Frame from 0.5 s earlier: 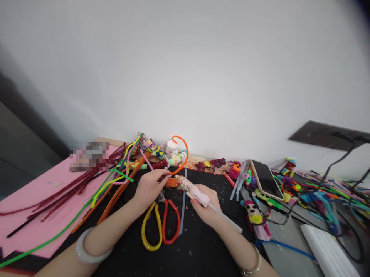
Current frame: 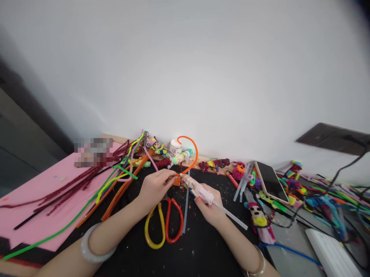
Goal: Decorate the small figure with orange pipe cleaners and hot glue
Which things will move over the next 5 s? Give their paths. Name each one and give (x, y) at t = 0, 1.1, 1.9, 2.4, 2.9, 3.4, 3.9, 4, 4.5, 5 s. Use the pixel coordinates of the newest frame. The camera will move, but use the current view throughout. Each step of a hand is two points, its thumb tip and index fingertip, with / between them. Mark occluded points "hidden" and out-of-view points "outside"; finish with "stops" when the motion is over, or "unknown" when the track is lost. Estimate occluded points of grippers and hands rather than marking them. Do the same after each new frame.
orange pipe cleaner: (196, 158) (199, 158) (209, 160) (206, 159) (203, 159) stops

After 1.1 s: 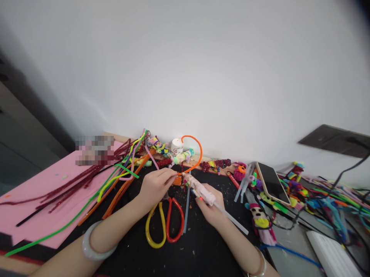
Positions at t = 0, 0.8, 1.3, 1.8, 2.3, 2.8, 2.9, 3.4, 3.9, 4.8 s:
orange pipe cleaner: (201, 158) (211, 160) (208, 159) (205, 159) (203, 158) stops

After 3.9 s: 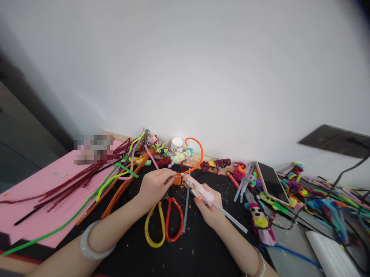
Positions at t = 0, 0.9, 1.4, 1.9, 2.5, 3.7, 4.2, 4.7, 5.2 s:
orange pipe cleaner: (202, 158) (202, 158) (203, 157) (202, 156) (201, 157) (199, 155) (207, 174) (222, 183) (221, 184)
pink hot glue gun: (201, 192) (201, 192) (200, 191) (202, 191) (203, 190) (199, 183) stops
left hand: (174, 176)/(177, 176) (174, 175)/(176, 176) (174, 176)/(177, 176) (174, 176)/(176, 176) (174, 175)/(176, 176) (173, 174)/(176, 173) (182, 191)/(187, 192) (185, 189)/(188, 185) (188, 190)/(189, 192)
right hand: (197, 197)/(197, 197) (197, 197)/(198, 198) (197, 197)/(198, 199) (198, 197)/(198, 198) (198, 195)/(200, 197) (205, 191)/(206, 175) (204, 186)/(202, 190) (206, 185)/(205, 202) (208, 186)/(203, 201)

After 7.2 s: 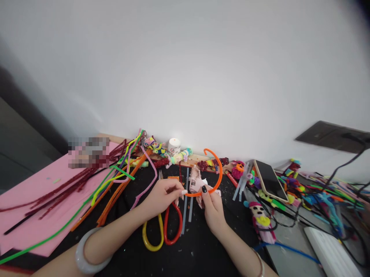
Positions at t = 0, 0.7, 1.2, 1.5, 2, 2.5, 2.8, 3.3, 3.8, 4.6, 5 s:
orange pipe cleaner: (219, 182) (222, 180) (220, 183) (219, 185) (221, 181) (216, 179) (210, 179) (205, 181) (224, 181) (220, 180) (217, 177)
left hand: (186, 191)/(183, 198) (191, 204)/(189, 207) (185, 187)/(188, 192) (185, 187)/(186, 193) (188, 200)/(187, 203) (190, 210)/(188, 215) (191, 216)/(188, 222) (192, 216)/(189, 222) (187, 188)/(189, 192) (184, 192)/(187, 196) (184, 197)/(189, 203)
right hand: (203, 188)/(202, 204) (204, 187)/(203, 203) (203, 188)/(199, 201) (201, 189)/(198, 203) (203, 189)/(203, 203) (200, 191)/(200, 205) (197, 194)/(199, 208) (195, 194)/(196, 208) (203, 188)/(200, 200) (201, 190)/(199, 202) (198, 192)/(197, 204)

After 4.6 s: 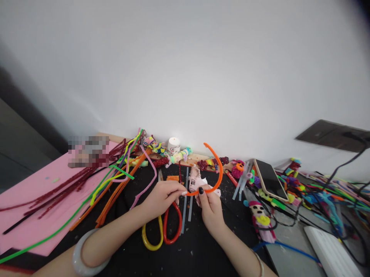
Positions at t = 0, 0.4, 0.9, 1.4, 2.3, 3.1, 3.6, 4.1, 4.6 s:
orange pipe cleaner: (220, 179) (217, 176) (210, 177) (215, 177) (215, 177) (214, 177) (216, 179) stops
left hand: (184, 191)/(187, 195) (184, 197)/(189, 202) (185, 201)/(188, 205) (184, 192)/(185, 197) (186, 193)/(189, 196) (186, 193)/(186, 191) (184, 186)/(186, 187) (178, 176)/(175, 188) (182, 181)/(180, 187)

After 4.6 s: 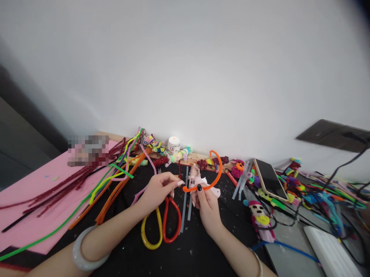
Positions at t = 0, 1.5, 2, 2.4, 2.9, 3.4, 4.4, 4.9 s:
orange pipe cleaner: (218, 178) (219, 180) (225, 204) (225, 197) (229, 197) (229, 198) (211, 160) (191, 144)
left hand: (181, 180)/(180, 186) (184, 183)/(183, 193) (185, 189)/(184, 187) (188, 196)/(185, 189) (186, 197)/(187, 184) (184, 186)/(186, 186) (185, 188)/(178, 182) (176, 174)/(171, 171)
right hand: (199, 187)/(195, 202) (196, 189)/(191, 195) (197, 189)/(191, 188) (203, 184)/(199, 198) (205, 183)/(199, 198) (204, 183)/(199, 198) (204, 186)/(198, 180) (202, 188)/(202, 178)

